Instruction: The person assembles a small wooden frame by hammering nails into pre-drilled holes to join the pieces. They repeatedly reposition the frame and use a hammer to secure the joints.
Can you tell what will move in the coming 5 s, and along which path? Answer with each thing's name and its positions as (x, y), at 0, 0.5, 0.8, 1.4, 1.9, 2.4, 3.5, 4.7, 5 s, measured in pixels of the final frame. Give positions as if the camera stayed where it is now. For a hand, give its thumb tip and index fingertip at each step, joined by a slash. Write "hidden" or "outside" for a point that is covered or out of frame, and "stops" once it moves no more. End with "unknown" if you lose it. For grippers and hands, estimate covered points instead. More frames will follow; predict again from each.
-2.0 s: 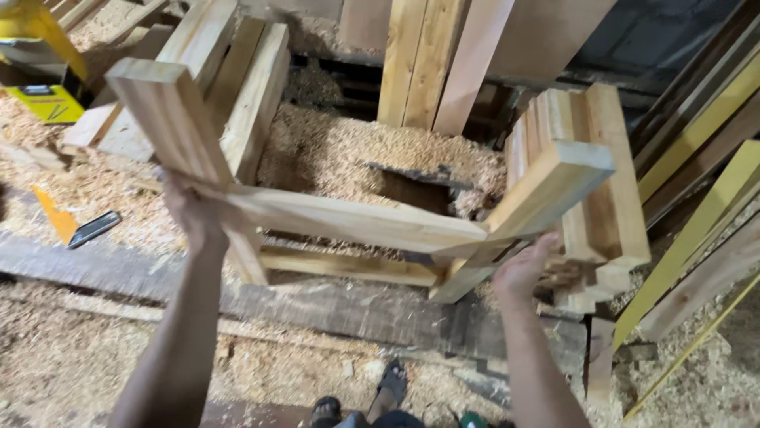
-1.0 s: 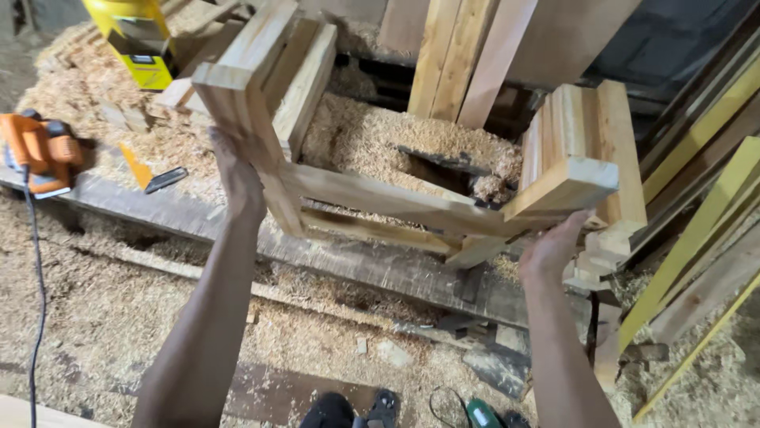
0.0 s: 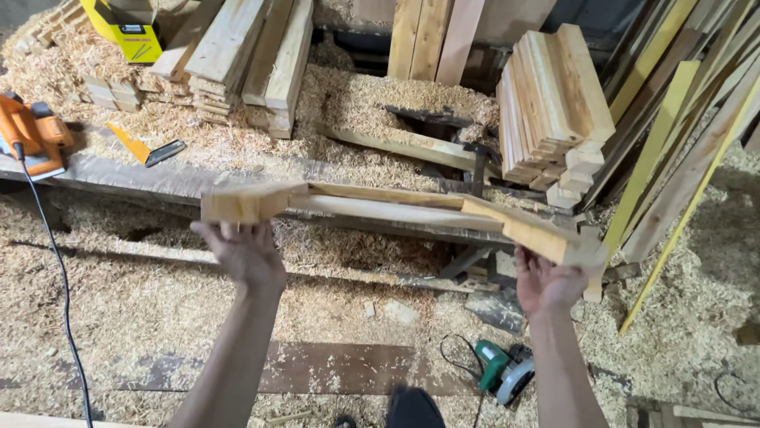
wooden frame with two crossbars: (386, 209) (388, 245) (389, 254) (386, 255) (381, 256) (381, 253) (377, 255) (382, 279) (384, 274)
left hand: (193, 231)/(216, 204) (183, 290)/(225, 266) (211, 286)/(234, 273) (220, 294)/(235, 278) (213, 296)/(228, 283) (213, 297)/(226, 285) (211, 297)/(224, 283) (282, 304)/(277, 321) (291, 321)/(267, 326)
right hand: (575, 254)/(551, 234) (566, 290)/(543, 282) (551, 306)/(523, 297) (546, 309)/(535, 298) (545, 309)/(532, 299) (546, 309)/(533, 299) (544, 309)/(528, 300) (504, 326)/(497, 334) (502, 320)/(499, 328)

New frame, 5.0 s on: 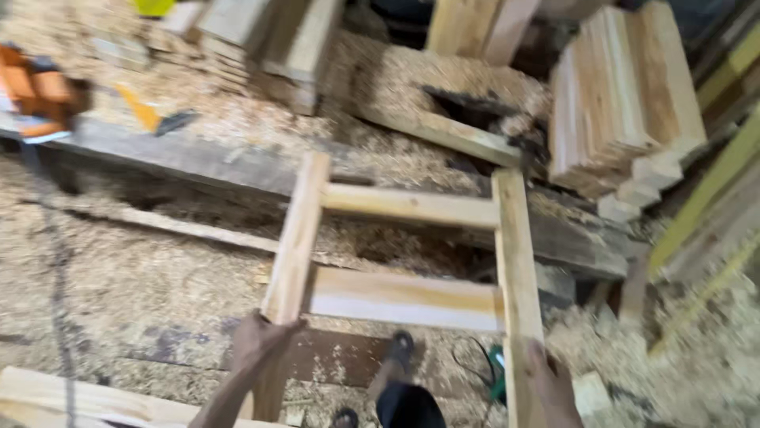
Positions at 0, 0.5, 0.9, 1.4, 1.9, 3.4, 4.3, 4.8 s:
wooden frame with two crossbars: (406, 279) (406, 207) (402, 199) (404, 191) (409, 181) (389, 198) stops
claw hammer: (523, 174) (523, 174) (523, 174) (523, 174) (523, 174) (529, 196) (531, 148) (536, 144)
left hand: (301, 324)/(275, 324) (312, 237)/(287, 242) (319, 218)/(293, 229) (328, 212)/(294, 205) (378, 184)/(357, 156) (493, 179)/(462, 138) (492, 177)/(462, 139) (491, 184)/(459, 143)
right hand: (533, 341)/(526, 348) (512, 268)/(511, 287) (500, 257)/(502, 281) (474, 261)/(508, 251) (485, 211)/(497, 214) (516, 191)/(518, 197) (522, 149)/(533, 133) (528, 149)/(538, 136)

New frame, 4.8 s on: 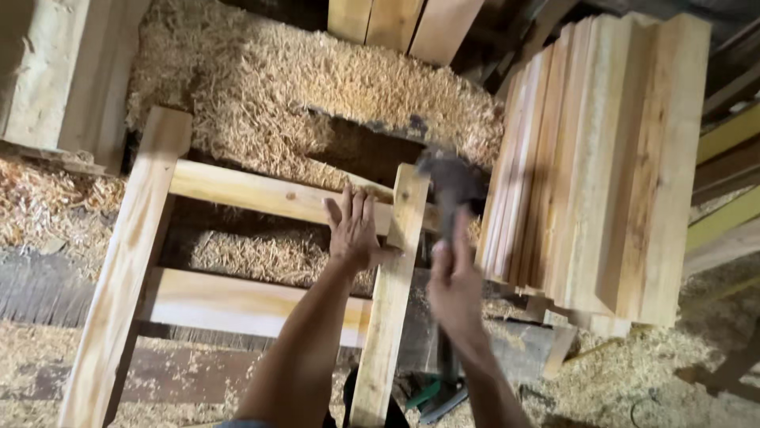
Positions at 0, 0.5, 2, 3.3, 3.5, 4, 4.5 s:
wooden frame with two crossbars: (255, 283) (254, 283) (259, 278) (268, 283) (281, 283) stops
claw hammer: (450, 256) (455, 247) (441, 276) (135, 205) (136, 214) (126, 203) (122, 190)
left hand: (400, 262)/(367, 190) (398, 260)/(366, 193) (405, 252)/(370, 186) (224, 183)/(140, 175) (233, 199)/(156, 177) (228, 188)/(152, 173) (233, 190)/(157, 177)
right hand: (442, 252)/(462, 223) (442, 260)/(464, 233) (432, 255)/(442, 229) (218, 192)/(228, 148) (206, 193)/(211, 151) (201, 184)/(204, 141) (203, 173)/(211, 138)

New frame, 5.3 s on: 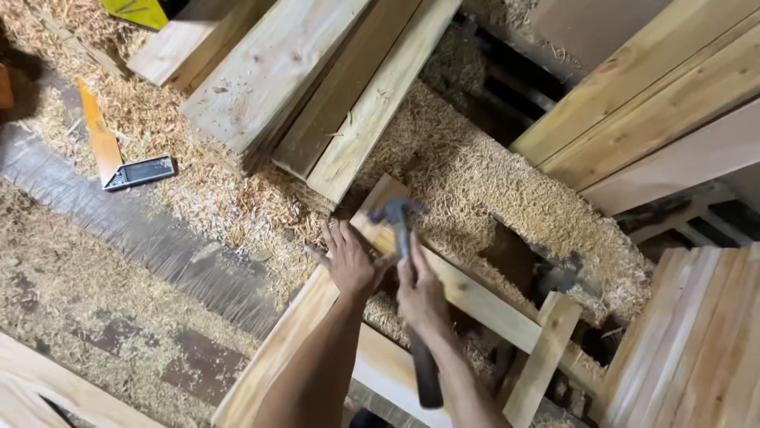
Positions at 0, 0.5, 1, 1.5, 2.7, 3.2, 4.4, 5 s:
wooden frame with two crossbars: (398, 354) (400, 356) (395, 343) (366, 329) (404, 348) (436, 367) (442, 369) (433, 343)
claw hammer: (413, 291) (424, 280) (481, 344) outside (521, 367) (505, 304) (468, 286) (449, 373)
left hand: (401, 255)/(342, 223) (400, 253)/(341, 220) (403, 252)/(336, 216) (504, 328)/(497, 279) (403, 248)/(334, 217) (436, 273)/(366, 245) (435, 279)/(372, 257) (353, 322)/(348, 299)
right hand: (407, 257)/(419, 228) (416, 261)/(433, 234) (484, 308)/(502, 287) (569, 427)/(567, 409) (515, 330)/(530, 304) (486, 278)/(489, 237) (446, 259)/(444, 251) (430, 343)/(439, 338)

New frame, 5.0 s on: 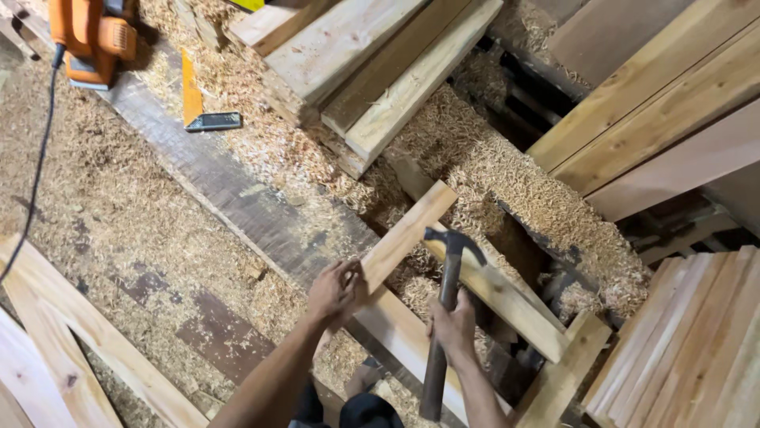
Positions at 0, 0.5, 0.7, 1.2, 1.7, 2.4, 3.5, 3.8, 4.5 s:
wooden frame with two crossbars: (433, 333) (467, 340) stops
claw hammer: (443, 315) (364, 317) (338, 308) (296, 271) (264, 221) (253, 198) stops
small finishing nails: hidden hidden hidden hidden hidden hidden hidden outside (260, 149)
left hand: (363, 274)/(362, 257) (326, 261)/(328, 245) (307, 250)/(316, 249) (261, 216)/(270, 213) (228, 125)/(237, 124) outside (223, 16)/outside outside (256, 144)/(263, 142)
right hand: (430, 299)/(438, 297) (368, 288)/(376, 294) (350, 273)/(372, 255) (294, 246)/(302, 249) (272, 206)/(281, 207) outside outside outside (280, 153)/(281, 155)

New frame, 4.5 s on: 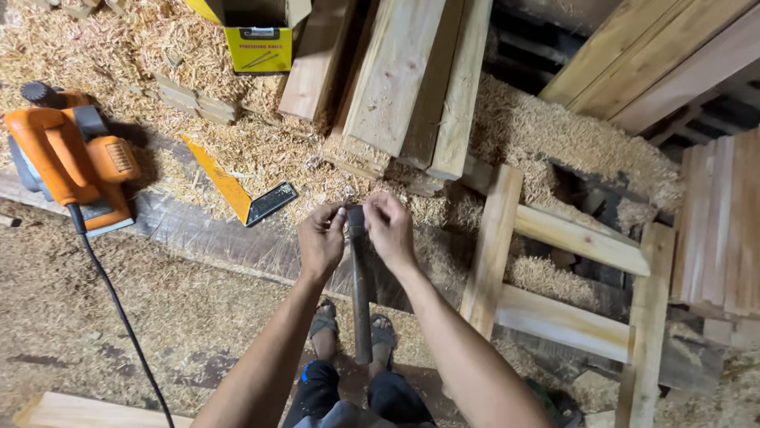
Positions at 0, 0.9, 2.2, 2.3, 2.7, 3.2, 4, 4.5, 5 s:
wooden frame with two crossbars: (568, 303) (568, 303) (567, 307) (567, 308) (563, 335) (548, 361) (526, 360) (556, 370) (543, 369)
claw hammer: (360, 283) (429, 285) (634, 383) (634, 383) (619, 407) outside outside outside outside
small finishing nails: (346, 212) (374, 232) hidden hidden hidden hidden hidden (615, 319) (605, 327)
left hand: (343, 210)/(350, 204) (383, 225)/(385, 226) (537, 295)/(531, 290) (531, 294)/(525, 292) (527, 313)/(523, 312) (516, 339)/(512, 337) (605, 338)/(606, 334) (614, 319)/(618, 315) (606, 327)/(607, 325)
right hand: (363, 205)/(364, 207) (413, 285)/(423, 264) (623, 361)/(640, 365) (623, 360)/(644, 364) (606, 390)/(619, 390) (585, 423)/(607, 420) (592, 426)/(595, 427) (595, 419)/(601, 425) outside

